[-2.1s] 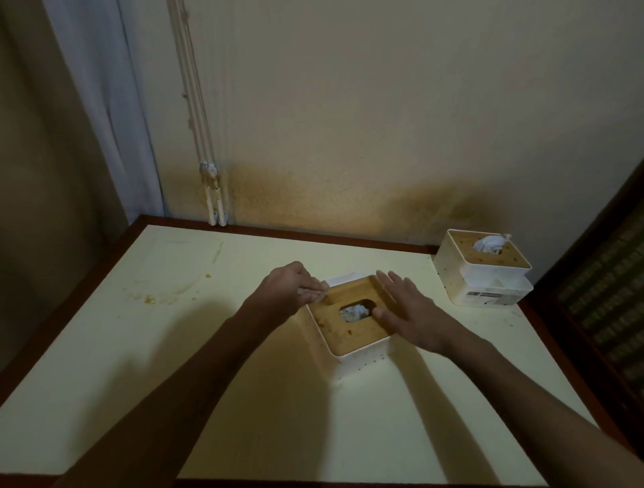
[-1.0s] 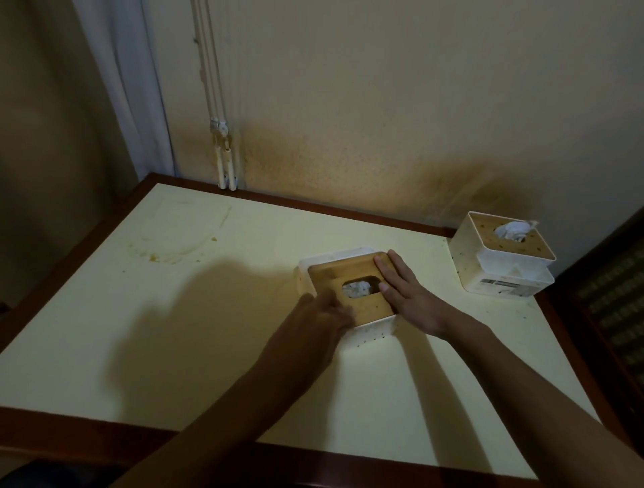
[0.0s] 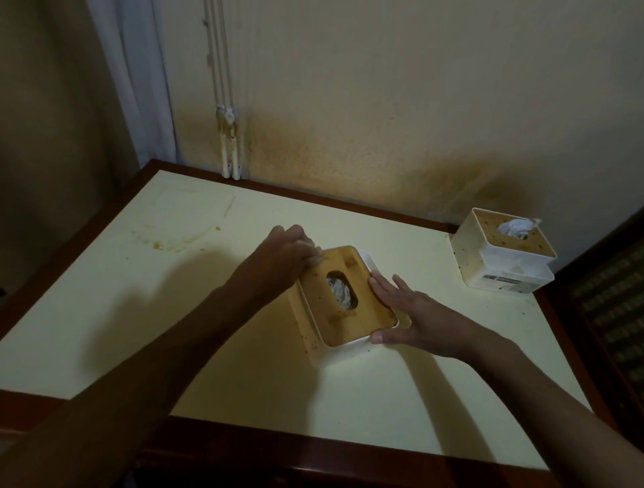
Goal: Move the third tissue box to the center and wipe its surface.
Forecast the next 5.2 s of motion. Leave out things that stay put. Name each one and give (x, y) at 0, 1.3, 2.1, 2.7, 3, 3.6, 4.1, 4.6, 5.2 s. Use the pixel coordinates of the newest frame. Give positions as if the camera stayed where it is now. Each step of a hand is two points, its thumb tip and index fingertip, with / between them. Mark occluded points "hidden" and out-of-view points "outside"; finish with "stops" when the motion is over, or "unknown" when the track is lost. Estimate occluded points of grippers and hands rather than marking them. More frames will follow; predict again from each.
white tissue box with bamboo lid: (342, 304) (334, 296) (337, 289) (361, 289) (356, 292) (360, 283) (359, 283) (355, 282) (350, 281)
crumpled beige cloth: (313, 254) (333, 234) (309, 270) (289, 301) (294, 302) (305, 274) (307, 284) (320, 298) (344, 333)
left hand: (307, 269)/(314, 258) (333, 231)/(334, 223) (346, 319)/(349, 322) (291, 286)/(290, 271) (295, 288)/(300, 271) (311, 269)/(308, 261) (314, 278)/(314, 280) (326, 299)/(324, 299) (351, 342)/(347, 339)
right hand: (370, 340)/(369, 274) (365, 285)/(367, 247) (365, 285)/(374, 248) (392, 282)/(408, 255) (344, 264)/(343, 235) (341, 264)/(337, 234) stops

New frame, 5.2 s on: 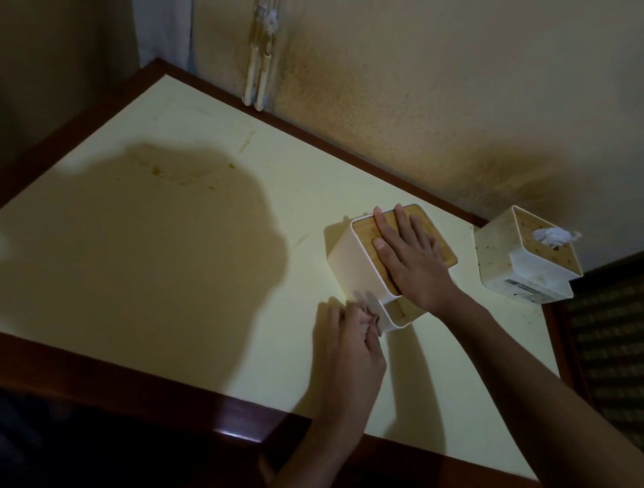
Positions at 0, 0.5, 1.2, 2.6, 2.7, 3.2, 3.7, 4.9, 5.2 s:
white tissue box with bamboo lid: (386, 264) (393, 267) (391, 271) (378, 276) (379, 276) (380, 275) (386, 275) (380, 275) (382, 271)
crumpled beige cloth: (366, 318) (334, 261) (331, 275) (309, 258) (317, 256) (342, 244) (358, 266) (338, 267) (343, 277)
left hand: (372, 328)/(370, 325) (330, 264)/(333, 250) (335, 278)/(329, 251) (313, 253)/(312, 231) (324, 251)/(324, 227) (350, 235)/(350, 210) (378, 267)/(374, 251) (335, 256)/(339, 242) (340, 274)/(344, 254)
right hand: (383, 241)/(382, 204) (379, 242)/(380, 206) (379, 248)/(377, 211) (383, 253)/(382, 223) (387, 255)/(382, 224) (391, 254)/(381, 225) (400, 255)/(382, 227) stops

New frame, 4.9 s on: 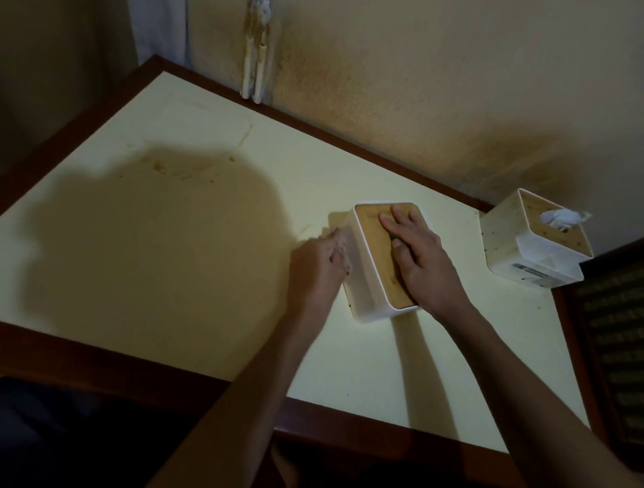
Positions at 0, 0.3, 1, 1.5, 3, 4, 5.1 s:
white tissue box with bamboo lid: (382, 262) (384, 257) (384, 255) (388, 269) (420, 287) (433, 285) (438, 298)
crumpled beige cloth: (340, 256) (346, 265) (352, 309) (311, 273) (319, 274) (345, 288) (375, 288)
left hand: (337, 245)/(341, 230) (343, 262)/(346, 242) (369, 327)/(360, 272) (318, 278)/(308, 238) (330, 287)/(324, 257) (342, 283)/(351, 262) (385, 266)/(391, 257)
right hand: (398, 239)/(383, 212) (402, 237)/(387, 211) (397, 234)/(389, 208) (394, 240)/(381, 222) (415, 258)/(407, 247) (422, 275)/(430, 244) (426, 289)/(422, 256)

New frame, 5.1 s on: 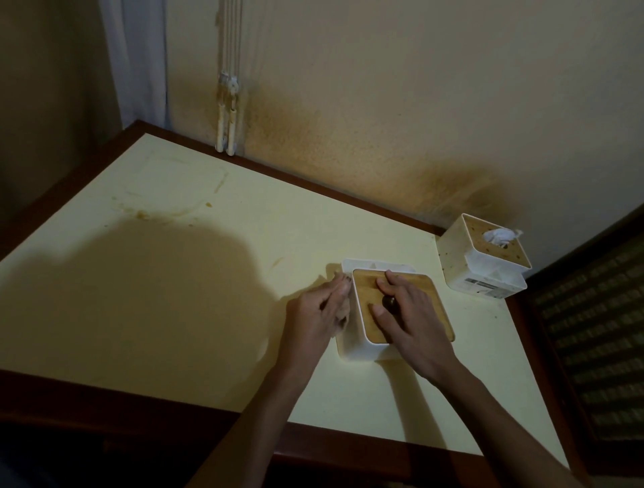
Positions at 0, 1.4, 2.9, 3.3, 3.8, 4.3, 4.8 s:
white tissue box with bamboo lid: (392, 311) (392, 307) (382, 305) (374, 301) (382, 300) (374, 305) (375, 302)
crumpled beige cloth: (338, 307) (332, 313) (306, 322) (293, 309) (287, 309) (282, 304) (292, 295)
left hand: (344, 287)/(350, 279) (342, 296)/(346, 324) (306, 308)/(304, 297) (300, 287)/(290, 305) (296, 288)/(291, 299) (287, 288)/(286, 272) (299, 273)/(295, 264)
right hand: (379, 304)/(378, 276) (383, 300)/(377, 276) (375, 278)/(391, 259) (359, 283)/(381, 264) (388, 285)/(391, 269) (380, 280)/(374, 269) (372, 282)/(368, 256)

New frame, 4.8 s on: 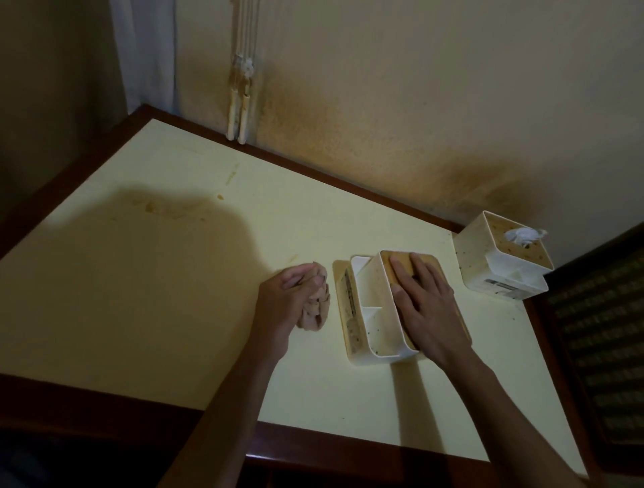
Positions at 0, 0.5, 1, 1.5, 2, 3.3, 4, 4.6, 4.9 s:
crumpled beige cloth: (313, 298) (348, 291) (353, 334) (343, 295) (346, 307) (368, 271) (374, 282) (371, 285) (369, 285)
left hand: (321, 275)/(316, 264) (352, 253)/(356, 252) (367, 335)/(368, 320) (347, 292)/(343, 300) (352, 292)/(345, 302) (376, 270)/(377, 255) (370, 265)/(370, 264) (379, 287)/(376, 263) (375, 287)/(368, 268)

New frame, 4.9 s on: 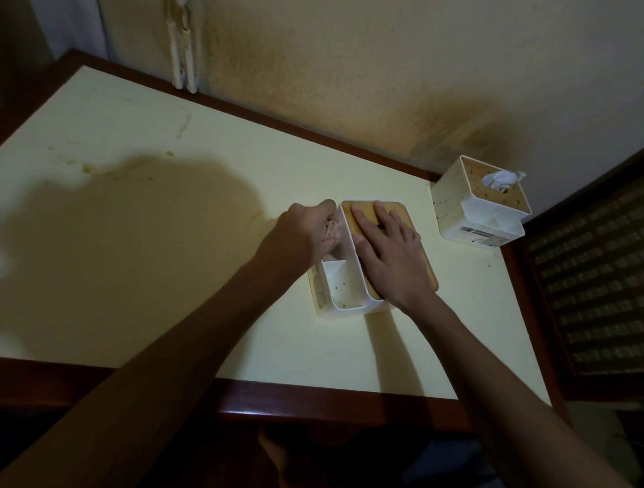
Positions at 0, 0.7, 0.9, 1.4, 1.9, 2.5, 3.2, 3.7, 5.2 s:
white tissue box with bamboo lid: (369, 260) (366, 258) (364, 257) (364, 258) (363, 258) (362, 257) (360, 256) (357, 260) (383, 250)
crumpled beige cloth: (331, 236) (327, 233) (323, 241) (324, 298) (331, 302) (343, 312) (335, 309) (245, 249) (242, 255)
left hand: (337, 238)/(329, 219) (331, 224)/(326, 213) (336, 248)/(331, 236) (334, 278)/(330, 267) (340, 284)/(337, 266) (354, 305)/(357, 287) (341, 297)/(345, 277) (244, 226)/(245, 212) (347, 281)/(330, 240)
right hand: (359, 235)/(356, 204) (355, 232)/(354, 203) (357, 232)/(353, 203) (366, 231)/(355, 203) (362, 232)/(351, 204) (359, 230)/(348, 202) (359, 231)/(346, 203) (355, 232)/(345, 203) (387, 300)/(446, 261)

